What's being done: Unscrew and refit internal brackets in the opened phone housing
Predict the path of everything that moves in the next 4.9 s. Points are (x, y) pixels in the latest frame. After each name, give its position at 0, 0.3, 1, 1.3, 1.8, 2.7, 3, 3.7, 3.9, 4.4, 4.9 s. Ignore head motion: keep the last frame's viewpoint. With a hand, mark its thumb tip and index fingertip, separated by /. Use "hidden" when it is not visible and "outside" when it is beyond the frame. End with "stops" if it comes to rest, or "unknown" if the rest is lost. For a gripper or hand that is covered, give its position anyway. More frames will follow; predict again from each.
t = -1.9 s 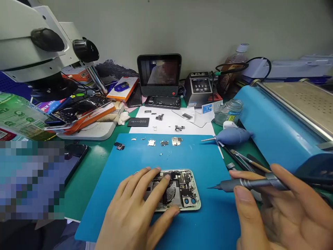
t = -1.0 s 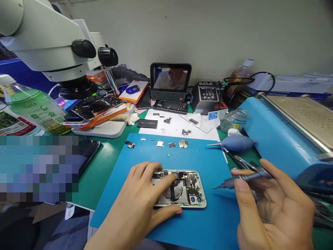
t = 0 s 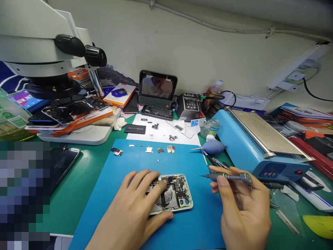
blue-grey precision screwdriver: (226, 177) (195, 170) (187, 180) (185, 181) (184, 180) (184, 180) (184, 180) (213, 180) (214, 196) (200, 193) (190, 186)
left hand: (167, 206)/(167, 181) (169, 210)/(166, 182) (159, 187)/(166, 181) (161, 190)/(167, 181) (159, 188)/(165, 180) (159, 189)/(165, 181) (159, 188)/(165, 181) (168, 205)/(166, 182) (164, 205)/(168, 187) (156, 208)/(170, 192) (157, 207)/(169, 191)
right hand: (219, 174)/(228, 166) (192, 171)/(199, 154) (190, 173)/(196, 156) (184, 176)/(192, 157) (180, 175)/(190, 157) (180, 174)/(190, 156) (179, 176)/(190, 157) (211, 174)/(230, 160) (199, 192)/(217, 179) (192, 198)/(197, 179) (187, 191)/(194, 169)

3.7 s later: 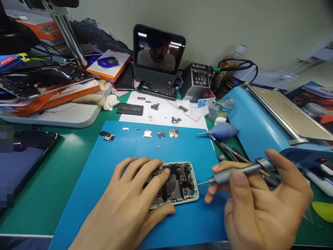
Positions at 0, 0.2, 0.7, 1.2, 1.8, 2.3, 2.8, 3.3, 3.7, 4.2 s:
opened phone housing: (164, 185) (165, 186) (168, 187) (167, 187) (165, 188) (166, 189) (169, 189) (169, 183) stops
blue-grey precision screwdriver: (234, 174) (237, 195) (214, 187) (203, 181) (192, 176) (193, 179) (196, 180) (239, 175) (224, 156) (204, 157)
left hand: (172, 199)/(169, 172) (167, 200)/(172, 178) (158, 201)/(174, 185) (158, 201)/(174, 183) (163, 198)/(173, 179) (168, 200)/(174, 178) (164, 196)/(175, 175) (160, 192)/(173, 175) (164, 193)/(172, 172) (164, 188)/(170, 172)
right hand: (234, 167)/(263, 148) (212, 187)/(243, 174) (202, 192)/(210, 170) (199, 187)/(209, 160) (190, 165)/(192, 153) (195, 162)/(192, 150) (197, 166)/(192, 148) (243, 177)/(238, 150) (231, 156)/(224, 137) (208, 157)/(198, 147)

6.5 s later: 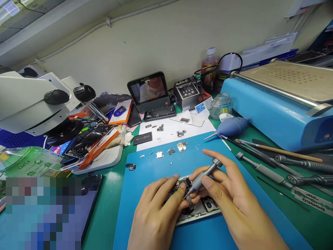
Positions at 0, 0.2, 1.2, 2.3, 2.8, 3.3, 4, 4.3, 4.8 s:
opened phone housing: (188, 201) (188, 202) (188, 201) (190, 200) (183, 205) (184, 206) (188, 207) (186, 207) (184, 209)
blue-grey precision screwdriver: (202, 179) (202, 180) (203, 179) (215, 176) (233, 193) (226, 191) (224, 192) (224, 192) (212, 191)
left hand: (182, 199)/(186, 184) (182, 200)/(185, 185) (184, 200)/(186, 186) (179, 197)/(183, 185) (174, 203)/(185, 191) (177, 204)/(187, 196) (176, 211)/(187, 201) stops
right hand: (205, 171)/(202, 152) (205, 171)/(201, 152) (209, 169)/(203, 151) (221, 166)/(219, 146) (232, 186)/(239, 167) (220, 186)/(226, 167) (222, 198)/(217, 170) (222, 196)/(216, 168) (221, 191)/(208, 169)

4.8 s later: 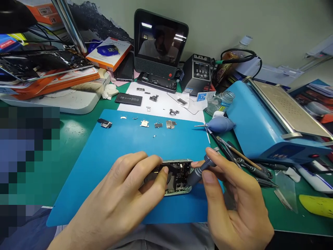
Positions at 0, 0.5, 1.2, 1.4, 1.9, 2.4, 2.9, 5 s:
opened phone housing: (160, 178) (166, 183) (161, 180) (163, 180) (160, 180) (161, 178) (164, 180) (156, 174)
blue-grey precision screwdriver: (200, 172) (197, 171) (194, 171) (195, 168) (200, 173) (210, 176) (241, 169) hidden
left hand: (151, 179)/(164, 172) (185, 202)/(194, 181) (144, 182)/(164, 171) (146, 182)/(165, 172) (143, 180)/(163, 170) (149, 172)/(162, 164) (158, 167)/(167, 167) (158, 166)/(163, 161)
right hand: (202, 173)/(213, 152) (196, 160)/(193, 147) (196, 159)/(188, 143) (191, 157)/(189, 144) (198, 156)/(193, 147) (215, 157)/(208, 146) (224, 169)/(253, 146) unknown

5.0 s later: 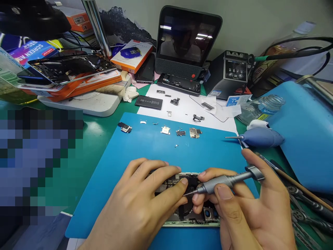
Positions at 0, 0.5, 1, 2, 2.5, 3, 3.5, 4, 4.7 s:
opened phone housing: (182, 200) (181, 200) (181, 201) hidden hidden (191, 206) (189, 209) (188, 208) (192, 210)
blue-grey precision screwdriver: hidden hidden (224, 183) (266, 208) (259, 203) (252, 198) (238, 197) (242, 201) (242, 201)

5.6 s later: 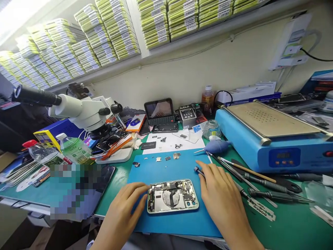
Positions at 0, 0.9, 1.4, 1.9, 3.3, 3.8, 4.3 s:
opened phone housing: (172, 197) (172, 198) (174, 201) (175, 203) (178, 194) (174, 197) (168, 197)
blue-grey precision screwdriver: (203, 175) (218, 192) (218, 192) (218, 192) (218, 192) (218, 192) hidden
silver-grey precision screwdriver: hidden (218, 173) (218, 173) (225, 172) (177, 157) (176, 162) (179, 172)
left hand: (145, 194)/(151, 188) (176, 213)/(172, 186) unknown
right hand: (205, 172)/(196, 162) (204, 170)/(200, 172) unknown

